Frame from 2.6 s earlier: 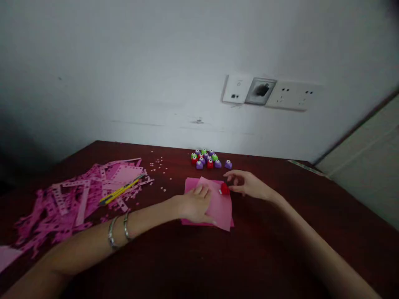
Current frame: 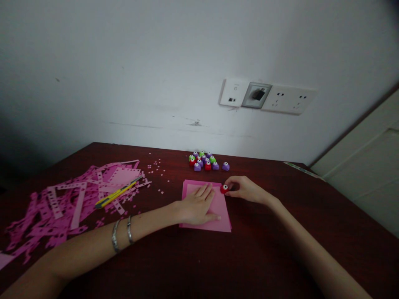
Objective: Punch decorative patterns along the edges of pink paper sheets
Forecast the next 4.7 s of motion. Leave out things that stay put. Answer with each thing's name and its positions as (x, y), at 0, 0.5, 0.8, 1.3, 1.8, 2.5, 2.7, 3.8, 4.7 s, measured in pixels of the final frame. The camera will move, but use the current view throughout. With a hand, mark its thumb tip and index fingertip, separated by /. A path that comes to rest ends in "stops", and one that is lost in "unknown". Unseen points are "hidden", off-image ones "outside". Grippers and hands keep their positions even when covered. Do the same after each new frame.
red craft punch: (224, 189) (224, 188) (224, 188) (225, 188) (231, 186) (238, 184) stops
right hand: (227, 193)/(225, 189) (227, 193)/(225, 189) (226, 193)/(224, 188) (228, 193)/(225, 188) (233, 190)/(230, 186) (241, 189)/(240, 182) (237, 189)/(239, 187) (226, 214)/(233, 215) (225, 215)/(234, 215)

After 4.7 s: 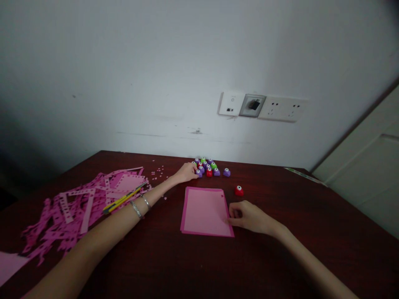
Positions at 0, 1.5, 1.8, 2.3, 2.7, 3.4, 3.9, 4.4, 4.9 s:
purple craft punch: (199, 174) (232, 201) stops
left hand: (199, 177)/(198, 174) (204, 202)/(201, 191) (203, 204)/(203, 191) (200, 200)/(201, 191) (201, 191)/(201, 193) stops
right hand: (227, 220)/(235, 221) (234, 206)/(232, 202) (233, 207)/(231, 203) (233, 206)/(231, 202) stops

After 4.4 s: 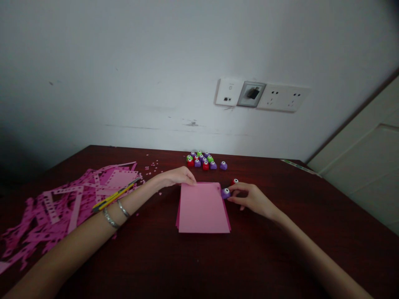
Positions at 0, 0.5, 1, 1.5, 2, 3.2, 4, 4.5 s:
left hand: (197, 186)/(197, 187) (196, 187)/(197, 187) (196, 186)/(197, 186) (196, 187)/(196, 187) (196, 186)/(197, 186) (209, 218)/(210, 190) (214, 216)/(211, 188) (213, 225)/(210, 193)

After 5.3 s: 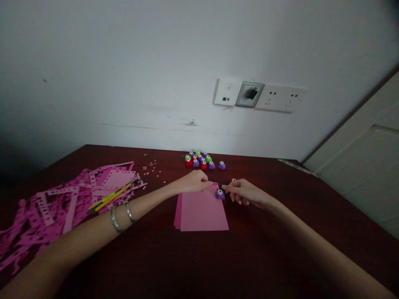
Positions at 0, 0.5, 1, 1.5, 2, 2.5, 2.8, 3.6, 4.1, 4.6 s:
left hand: (214, 182)/(207, 191) (226, 193)/(214, 200) (223, 195)/(213, 198) (221, 196)/(215, 198) (223, 195)/(215, 200) (222, 194)/(216, 200) (220, 193)/(215, 200) (213, 204)/(206, 194) stops
right hand: (223, 186)/(230, 197) (218, 191)/(232, 202) (217, 190)/(228, 203) (219, 192)/(226, 202) (219, 191)/(227, 203) (219, 192)/(227, 203) (219, 191)/(226, 203) (226, 200)/(223, 191) (222, 199)/(221, 194) (229, 198)/(228, 193)

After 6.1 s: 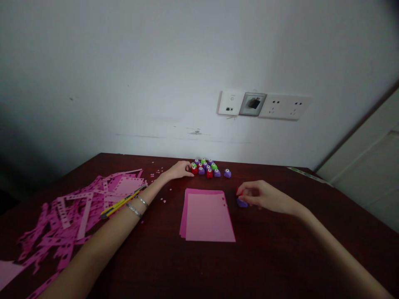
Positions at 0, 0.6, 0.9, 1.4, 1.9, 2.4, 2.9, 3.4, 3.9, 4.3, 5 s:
red craft punch: (194, 169) (197, 168) (217, 179) (226, 189) (236, 209) (233, 208) stops
left hand: (194, 176)/(192, 171) (198, 171)/(195, 169) (218, 184)/(216, 179) (225, 195)/(225, 190) (212, 204)/(209, 195) (221, 230)/(218, 199) (221, 231)/(220, 200) (205, 201)/(199, 190) (204, 200)/(201, 192) (203, 200)/(202, 192) (202, 192)/(201, 194)
right hand: (239, 197)/(239, 199) (237, 197)/(237, 199) (233, 192)/(230, 186) (230, 196)/(226, 190) (237, 214)/(236, 209) (237, 213)/(232, 209) stops

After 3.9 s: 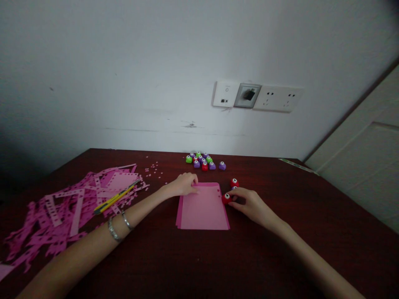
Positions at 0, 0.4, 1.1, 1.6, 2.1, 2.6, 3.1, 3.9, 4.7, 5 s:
left hand: (199, 192)/(197, 185) (198, 193)/(197, 185) (198, 184)/(196, 186) (199, 186)/(198, 187) (198, 186)/(197, 188) (199, 187)/(198, 188) (198, 187)/(197, 188) (199, 187)/(198, 188) (200, 188)/(198, 191) (207, 204)/(207, 181)

